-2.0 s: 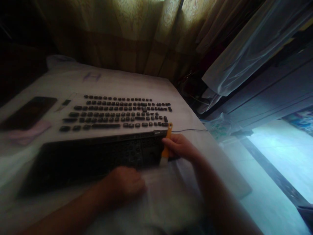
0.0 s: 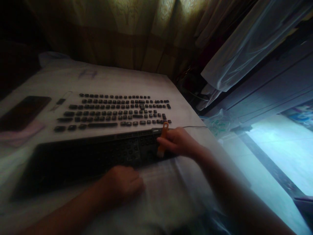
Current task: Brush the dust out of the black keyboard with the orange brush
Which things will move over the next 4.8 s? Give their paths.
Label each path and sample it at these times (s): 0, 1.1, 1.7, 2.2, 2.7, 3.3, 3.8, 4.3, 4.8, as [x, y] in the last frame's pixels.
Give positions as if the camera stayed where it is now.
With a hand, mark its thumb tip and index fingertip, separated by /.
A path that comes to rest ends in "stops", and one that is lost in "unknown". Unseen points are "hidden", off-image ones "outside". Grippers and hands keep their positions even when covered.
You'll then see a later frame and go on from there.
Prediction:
orange brush: [163, 140] [167, 138] [164, 146] [169, 136] [175, 110] [168, 124] [165, 127] stops
left hand: [143, 183]/[134, 190] [143, 184]/[133, 189] [143, 184]/[134, 188] [143, 185]/[133, 191] [147, 178]/[149, 177] [158, 177]/[159, 169] [156, 174]/[159, 170] [156, 173]/[158, 171] [154, 175]/[158, 172]
right hand: [158, 140]/[168, 148] [162, 136]/[165, 146] [158, 144]/[166, 155] [165, 132]/[163, 138] [168, 110]/[167, 111] [163, 124]/[162, 125] [160, 128]/[159, 130] stops

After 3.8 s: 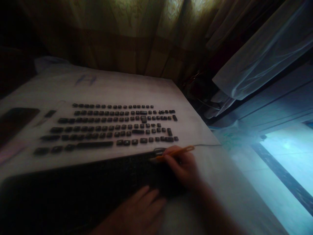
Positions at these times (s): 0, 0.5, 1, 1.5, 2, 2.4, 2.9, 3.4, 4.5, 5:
orange brush: [172, 154] [172, 154] [172, 155] [173, 156] [174, 157] [174, 158] [174, 157] [178, 155] [175, 158] [175, 161]
right hand: [166, 155]/[164, 157] [165, 154]/[163, 156] [167, 155]/[164, 157] [167, 157]/[163, 159] [168, 157]/[165, 158] [168, 159]/[164, 160] [167, 159]/[164, 160] [170, 156]/[167, 158] [167, 159]/[164, 161] [167, 161]/[163, 163]

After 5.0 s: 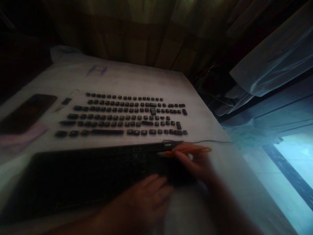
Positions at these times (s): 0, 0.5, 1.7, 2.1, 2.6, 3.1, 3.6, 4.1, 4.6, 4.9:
orange brush: [184, 152] [191, 148] [187, 149] [180, 153] [180, 153] [181, 152] [179, 154] [186, 149] [179, 153] [178, 154]
right hand: [176, 152]/[173, 153] [182, 147]/[179, 148] [178, 148]/[174, 149] [172, 151]/[167, 152] [171, 153]/[167, 153] [172, 151]/[168, 152] [171, 154]/[166, 154] [176, 150]/[172, 148] [171, 152]/[166, 153] [170, 154]/[166, 154]

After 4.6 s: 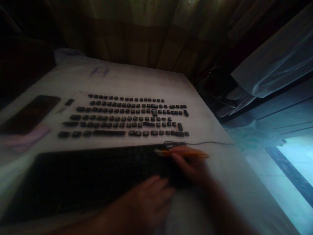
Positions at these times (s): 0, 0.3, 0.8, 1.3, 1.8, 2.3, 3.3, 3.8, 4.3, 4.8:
left hand: [168, 213]/[170, 205] [167, 211]/[170, 204] [167, 214]/[170, 204] [168, 215]/[170, 205] [168, 220]/[172, 210] [164, 212]/[170, 201] stops

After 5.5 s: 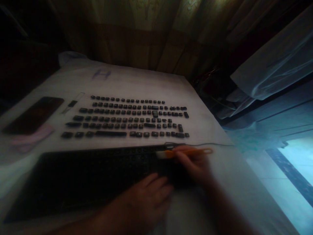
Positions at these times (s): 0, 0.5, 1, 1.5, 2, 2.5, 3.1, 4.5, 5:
orange brush: [184, 153] [181, 155] [177, 158] [177, 158] [179, 157] [178, 157] [177, 158] [177, 163] [180, 160]
right hand: [176, 152]/[173, 152] [172, 154]/[168, 154] [169, 157]/[163, 157] [169, 158]/[164, 158] [171, 157]/[167, 155] [169, 155]/[164, 156] [169, 157]/[164, 158] [166, 162]/[162, 160] [169, 157]/[166, 158]

